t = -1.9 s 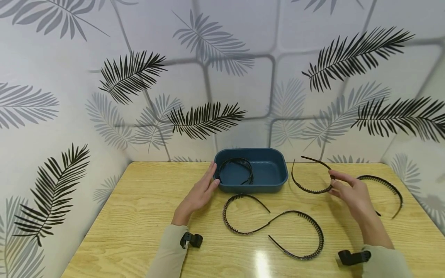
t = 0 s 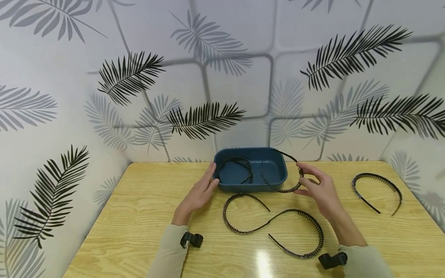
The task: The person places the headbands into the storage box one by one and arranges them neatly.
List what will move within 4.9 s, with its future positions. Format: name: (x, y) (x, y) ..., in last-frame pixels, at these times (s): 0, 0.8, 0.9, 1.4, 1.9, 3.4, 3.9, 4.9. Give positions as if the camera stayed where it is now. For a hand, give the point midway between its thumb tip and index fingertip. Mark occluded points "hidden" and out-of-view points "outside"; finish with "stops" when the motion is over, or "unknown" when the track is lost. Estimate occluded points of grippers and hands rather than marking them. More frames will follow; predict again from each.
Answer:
black toothed headband: (282, 171) (262, 164) (260, 164) (248, 165) (240, 168) (237, 169) stops
right hand: (292, 168) (272, 159) (270, 159) (261, 158) (253, 159) (247, 162) stops

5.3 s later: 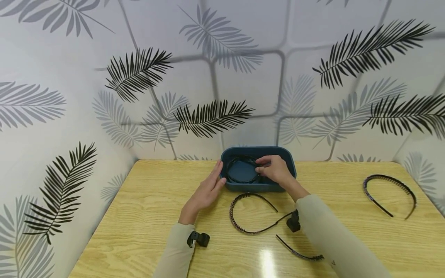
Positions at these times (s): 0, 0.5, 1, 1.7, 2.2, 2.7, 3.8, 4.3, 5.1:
black toothed headband: (299, 241) (299, 241) (299, 241) (299, 241) (299, 241) (299, 241) (310, 238) (315, 234) (311, 215)
right hand: (255, 164) (258, 161) (268, 162) (293, 168) (302, 182) (309, 197) (314, 219) (319, 214) (318, 196)

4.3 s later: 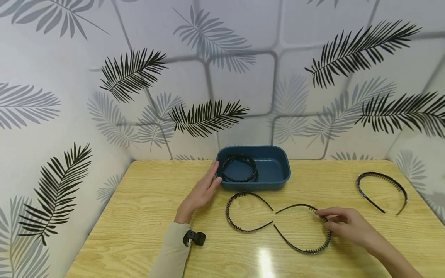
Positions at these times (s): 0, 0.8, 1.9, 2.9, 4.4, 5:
black toothed headband: (305, 229) (299, 209) (280, 191) (258, 172) (241, 166) (240, 166)
right hand: (313, 212) (311, 194) (293, 178) (274, 163) (254, 158) (253, 158)

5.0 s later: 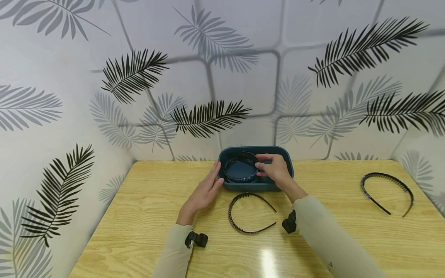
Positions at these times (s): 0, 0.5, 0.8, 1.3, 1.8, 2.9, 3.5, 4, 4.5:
right hand: (255, 159) (254, 162) (254, 163) (254, 162) (257, 161) (264, 172) (262, 185) (261, 194) (261, 199)

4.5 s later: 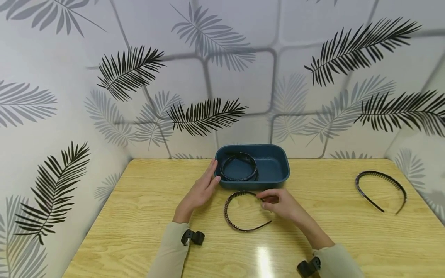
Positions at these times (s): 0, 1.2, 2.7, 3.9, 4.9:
black toothed headband: (246, 211) (244, 214) (248, 205) (248, 180) (240, 165)
right hand: (257, 197) (256, 198) (261, 190) (264, 171) (255, 157)

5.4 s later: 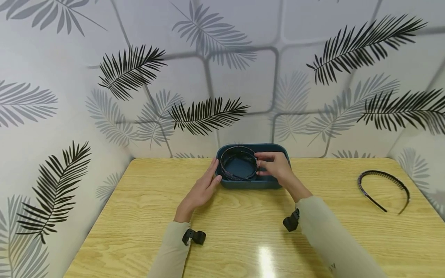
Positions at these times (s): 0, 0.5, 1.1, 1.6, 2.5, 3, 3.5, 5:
right hand: (255, 156) (254, 157) (253, 156) (254, 157) (253, 158) (254, 157) (258, 155) (297, 156)

